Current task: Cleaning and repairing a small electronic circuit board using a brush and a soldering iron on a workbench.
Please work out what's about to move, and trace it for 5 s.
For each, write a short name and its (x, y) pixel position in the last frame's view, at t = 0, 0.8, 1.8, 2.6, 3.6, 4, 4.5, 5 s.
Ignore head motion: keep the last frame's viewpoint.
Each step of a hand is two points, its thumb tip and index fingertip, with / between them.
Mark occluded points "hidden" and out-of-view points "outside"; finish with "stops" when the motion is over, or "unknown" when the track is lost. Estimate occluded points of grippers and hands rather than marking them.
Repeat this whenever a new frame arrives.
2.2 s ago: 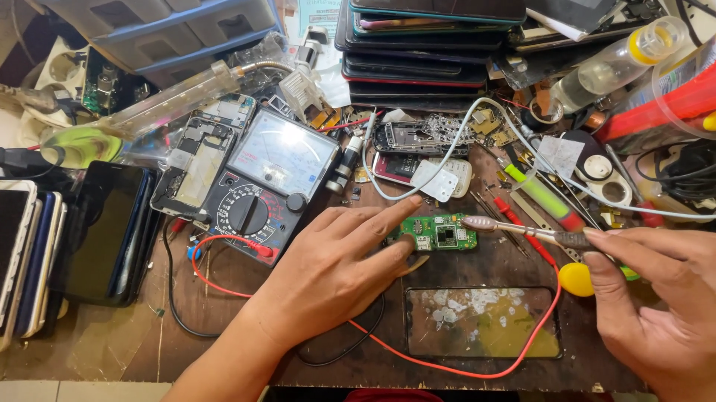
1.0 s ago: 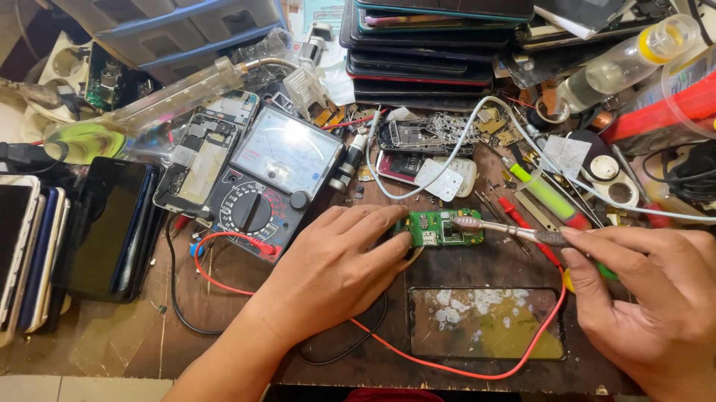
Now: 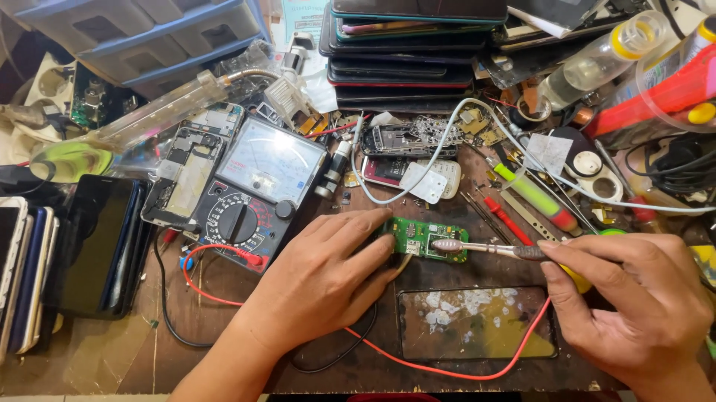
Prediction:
toothbrush with grey grip: (515, 251) (518, 254) (524, 254) (506, 256) (527, 250) stops
left hand: (397, 263)/(385, 250) (393, 262)/(387, 248) (401, 273)/(399, 248) (401, 273)/(401, 250) (403, 275)/(401, 247) (406, 276)/(404, 247) stops
right hand: (554, 253)/(551, 242) (550, 257)/(547, 248) (560, 260)/(563, 251) (544, 256)/(543, 247) (562, 256)/(568, 248) (566, 256)/(576, 244) stops

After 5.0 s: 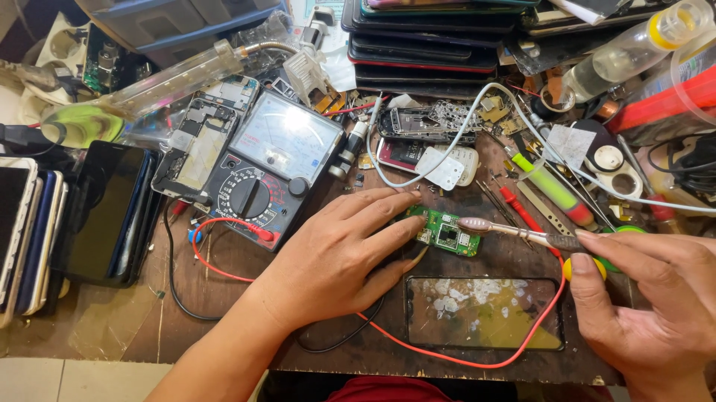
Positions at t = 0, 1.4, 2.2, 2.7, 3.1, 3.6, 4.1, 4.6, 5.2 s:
toothbrush with grey grip: (544, 238) (539, 239) (543, 240) (538, 242) (532, 246) (531, 243) (530, 244) (556, 235) (549, 238)
left hand: (419, 255)/(421, 225) (410, 235)/(422, 204) (416, 244)/(412, 213) (415, 243)/(413, 214) (415, 238)/(411, 216) (413, 234)/(408, 218) (413, 231)/(408, 218) (413, 234)/(409, 216) (418, 244)/(415, 215)
right hand: (579, 247)/(589, 237) (576, 255)/(589, 236) (579, 252)/(591, 238) (576, 254)/(584, 239) (569, 257)/(574, 241) (568, 255)/(567, 245) (566, 256)/(566, 245) (590, 255)/(608, 237) (587, 250)/(596, 239)

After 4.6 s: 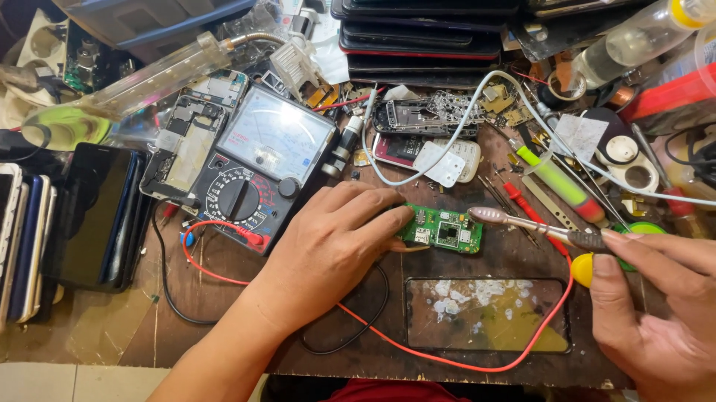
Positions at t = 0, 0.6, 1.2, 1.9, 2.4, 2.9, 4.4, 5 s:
toothbrush with grey grip: (563, 233) (555, 238) (554, 190) (565, 209) (541, 191) (553, 197) (558, 190) (549, 196)
left hand: (409, 235)/(405, 217) (415, 246)/(411, 216) (413, 250)/(403, 218) (412, 251)/(408, 217) (412, 248)/(406, 223) (410, 242)/(403, 224) stops
right hand: (599, 255)/(619, 236) (596, 251)/(606, 239) (600, 189)/(594, 162) (625, 187)/(590, 177) (602, 198)/(554, 176) (615, 193)/(549, 176) (621, 184)/(550, 175) (599, 190)/(547, 183)

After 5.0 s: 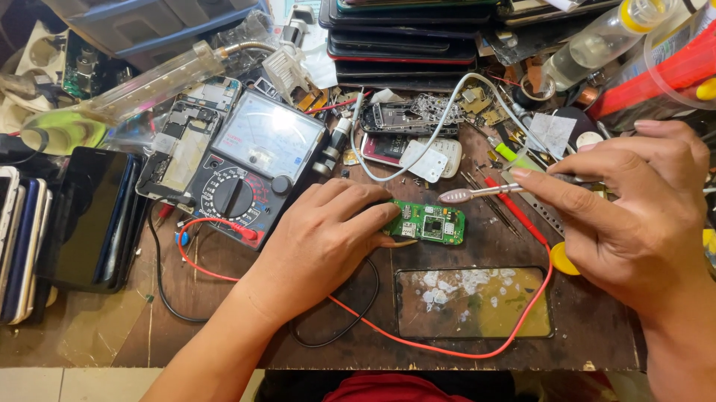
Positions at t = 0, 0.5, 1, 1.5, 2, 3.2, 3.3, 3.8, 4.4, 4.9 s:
toothbrush with grey grip: (524, 186) (502, 211) (505, 208) (512, 203) (513, 204) (517, 198) (525, 192) (530, 183) stops
left hand: (396, 232)/(392, 214) (393, 228)/(392, 215) (394, 227)/(387, 218) (390, 222)/(386, 220) (392, 225)/(387, 220) (391, 224)/(394, 214) (392, 226)/(395, 214) (405, 248)/(407, 198) stops
right hand: (568, 180)/(520, 174) (538, 210)/(492, 202) (525, 214)/(494, 200) (524, 213)/(501, 194) (552, 200)/(503, 192) (565, 203)/(509, 188) (576, 190)/(525, 179) (555, 172)/(527, 170) (560, 170)/(527, 168) (547, 173)/(524, 169)

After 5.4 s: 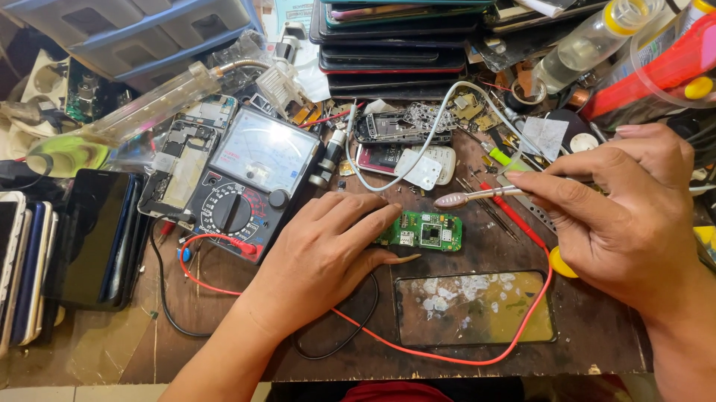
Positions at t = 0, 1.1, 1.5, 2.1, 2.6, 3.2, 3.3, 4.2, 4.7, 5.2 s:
toothbrush with grey grip: (519, 189) (517, 191) (510, 199) (500, 213) (500, 211) (496, 215) (505, 204) (528, 187) stops
left hand: (399, 253)/(398, 211) (402, 253)/(398, 212) (399, 248)/(393, 220) stops
right hand: (545, 176)/(515, 175) (522, 194)/(512, 178) (550, 204)/(495, 190) (535, 206)/(493, 199) (535, 206)/(491, 197) (531, 206)/(488, 200) (522, 206)/(490, 196) (560, 170)/(527, 172) (547, 177)/(525, 174) (538, 179)/(522, 175)

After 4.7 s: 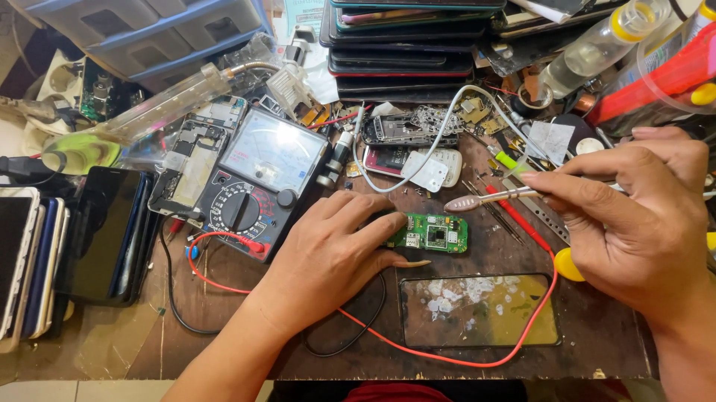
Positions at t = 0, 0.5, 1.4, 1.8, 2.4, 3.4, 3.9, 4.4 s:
toothbrush with grey grip: (529, 191) (528, 191) (529, 190) (528, 190) (528, 190) (528, 191) (517, 203) (507, 215)
left hand: (411, 253)/(399, 225) (408, 252)/(399, 223) (408, 252)/(400, 223) (407, 252)/(398, 225) (408, 252)/(399, 225) (408, 252)/(399, 225) (405, 248)/(396, 225) (404, 238)/(393, 229)
right hand: (551, 179)/(530, 175) (542, 181)/(527, 176) (546, 181)/(528, 175) (545, 180)/(528, 176) (545, 180)/(527, 176) (544, 179)/(527, 175) (544, 195)/(509, 188) (524, 215)/(499, 202)

